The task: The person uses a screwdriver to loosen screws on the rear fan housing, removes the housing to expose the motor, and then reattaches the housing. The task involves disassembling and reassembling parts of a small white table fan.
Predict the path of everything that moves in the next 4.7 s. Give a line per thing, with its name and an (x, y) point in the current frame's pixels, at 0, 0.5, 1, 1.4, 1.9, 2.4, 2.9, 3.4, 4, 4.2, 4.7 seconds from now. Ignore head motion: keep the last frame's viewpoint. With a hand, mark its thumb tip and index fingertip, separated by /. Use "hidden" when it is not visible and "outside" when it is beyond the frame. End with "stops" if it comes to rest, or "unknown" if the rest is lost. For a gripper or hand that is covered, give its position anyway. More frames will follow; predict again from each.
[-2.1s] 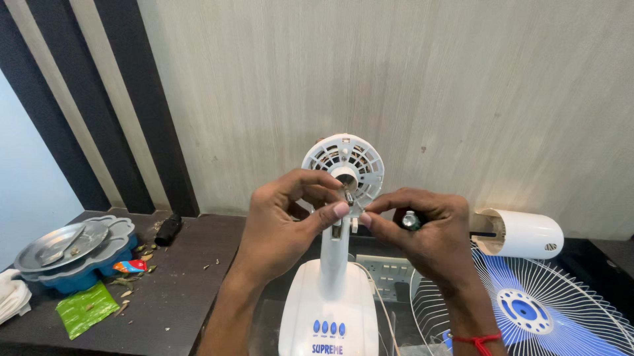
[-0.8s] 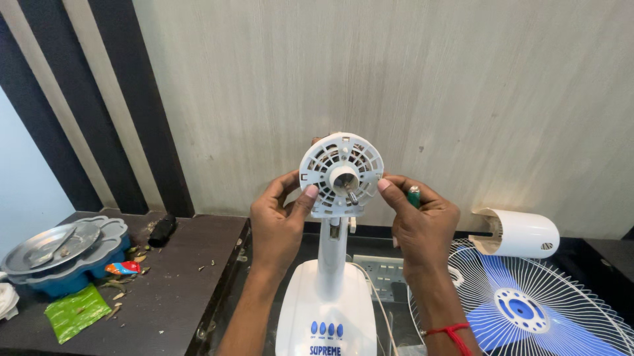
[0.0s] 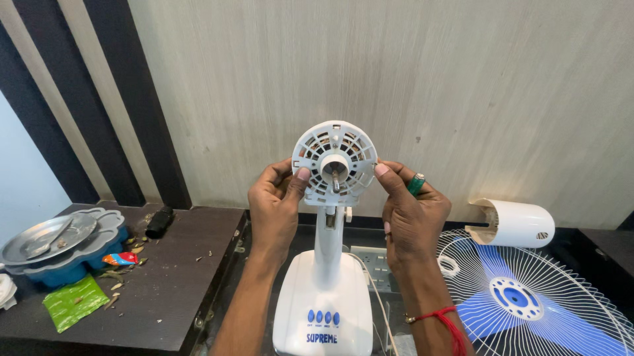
green-handled screwdriver: (415, 185) (416, 185) (388, 208) (393, 194) (389, 190) (397, 179) (412, 177) (408, 181) (414, 183) (444, 184) (436, 199)
small metal screw: (376, 163) (377, 163) (367, 175) (362, 171) (359, 169) stops
left hand: (307, 171)/(305, 164) (308, 171)/(306, 166) (313, 180)/(305, 161) (316, 184)/(305, 163) (309, 183)/(303, 166) (309, 180)/(300, 162) (311, 183)/(300, 163) (310, 183)/(299, 163) (312, 185)/(292, 162) (303, 183)/(281, 162) (321, 195)/(292, 179)
right hand: (380, 171)/(380, 169) (380, 171)/(380, 167) (365, 184)/(375, 176) (363, 178)/(374, 167) (363, 172)/(385, 167) (360, 171)/(386, 161) (359, 172)/(387, 174) (357, 174)/(369, 164) (361, 177)/(378, 166) (402, 161)/(415, 149) (464, 172)/(424, 196)

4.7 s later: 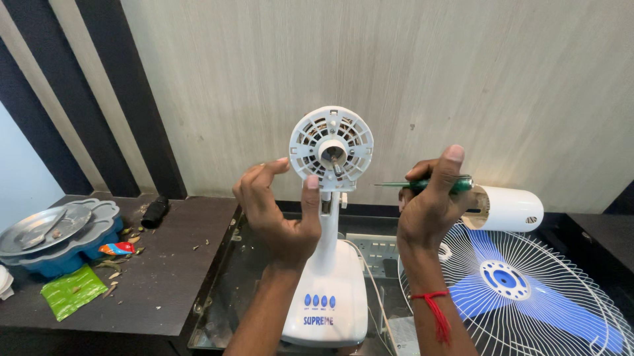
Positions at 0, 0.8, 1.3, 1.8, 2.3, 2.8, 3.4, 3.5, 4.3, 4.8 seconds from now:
green-handled screwdriver: (428, 184) (408, 171) (390, 180) (384, 188) (382, 185) (377, 189) (376, 191) (379, 189) (379, 186) (376, 182)
left hand: (315, 181)/(286, 165) (358, 164)/(344, 137) (355, 159)/(341, 139) (353, 159)/(343, 140) stops
right hand: (456, 157)/(417, 182) (390, 164)/(395, 154) (371, 173)/(373, 164) (368, 176)/(371, 168) (367, 176)/(372, 167) (358, 177)/(369, 170) (355, 179)/(372, 178) (359, 179)/(381, 175) (362, 182)/(391, 180) (364, 185)/(385, 182)

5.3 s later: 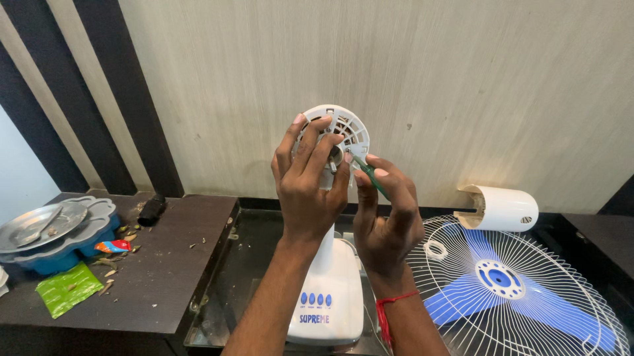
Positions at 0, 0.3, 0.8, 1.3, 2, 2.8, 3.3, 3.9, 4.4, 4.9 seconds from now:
right hand: (358, 178)/(383, 174) (360, 180)/(389, 167) (358, 182)/(391, 186) (353, 183)/(380, 185) (347, 182)/(377, 193) (352, 184)/(383, 195) (349, 186)/(380, 200) (353, 187)/(380, 193) (350, 185)/(380, 199) (348, 185)/(380, 199)

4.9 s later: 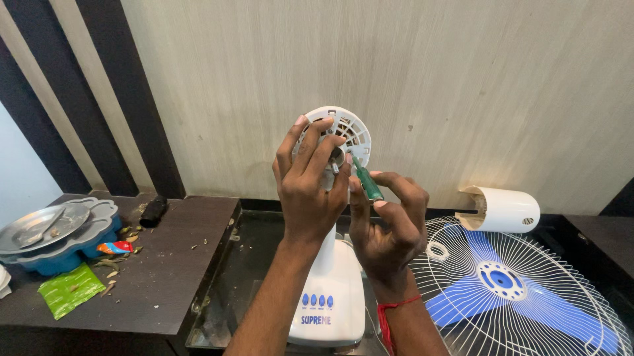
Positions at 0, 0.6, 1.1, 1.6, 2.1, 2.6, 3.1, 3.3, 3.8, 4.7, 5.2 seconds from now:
right hand: (349, 185)/(381, 199) (358, 187)/(384, 200) (352, 185)/(386, 198) (352, 185)/(384, 199) (351, 187)/(389, 199) (354, 188)/(389, 199) (358, 186)/(386, 197) (365, 188)/(385, 198) (354, 187)/(382, 196) stops

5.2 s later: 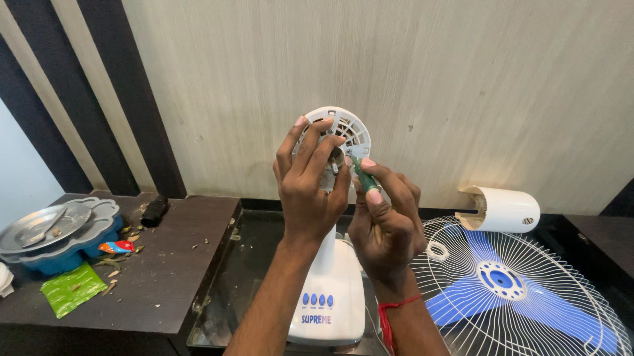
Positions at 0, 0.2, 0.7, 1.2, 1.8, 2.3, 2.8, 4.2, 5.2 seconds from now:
right hand: (354, 185)/(375, 190) (351, 183)/(375, 190) (359, 183)/(384, 190) (362, 185)/(384, 191) (363, 187)/(387, 193) (366, 187)/(376, 184) (365, 190)/(382, 185) (371, 185)/(391, 194) (364, 193)/(382, 198)

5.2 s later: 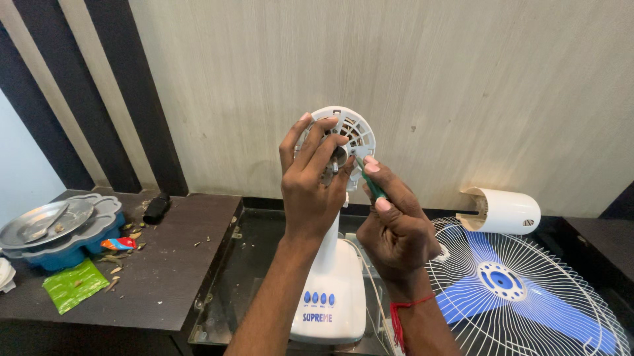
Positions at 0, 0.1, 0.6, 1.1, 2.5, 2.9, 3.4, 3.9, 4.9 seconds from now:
green-handled screwdriver: (371, 182) (370, 182) (363, 189) (362, 191) (402, 160) (370, 172) (318, 229) (304, 244) (324, 226)
small metal screw: (208, 238) (208, 238) (208, 238) (208, 238) (208, 238) (208, 238) (208, 238) (212, 224) (220, 198)
left hand: (355, 157)/(346, 143) (355, 157)/(346, 143) (355, 157)/(347, 145) (352, 157)/(347, 144) (306, 172)/(306, 147) (210, 155)/(210, 151) (191, 200)/(186, 196) (207, 238)/(201, 227) (227, 197)/(219, 198)
right hand: (367, 193)/(386, 198) (367, 194)/(383, 200) (360, 191)/(368, 201) (362, 195)/(365, 202) (417, 151)/(447, 134) (364, 180)/(373, 157) (314, 234)/(307, 218) (301, 249)/(294, 234) (314, 229)/(312, 214)

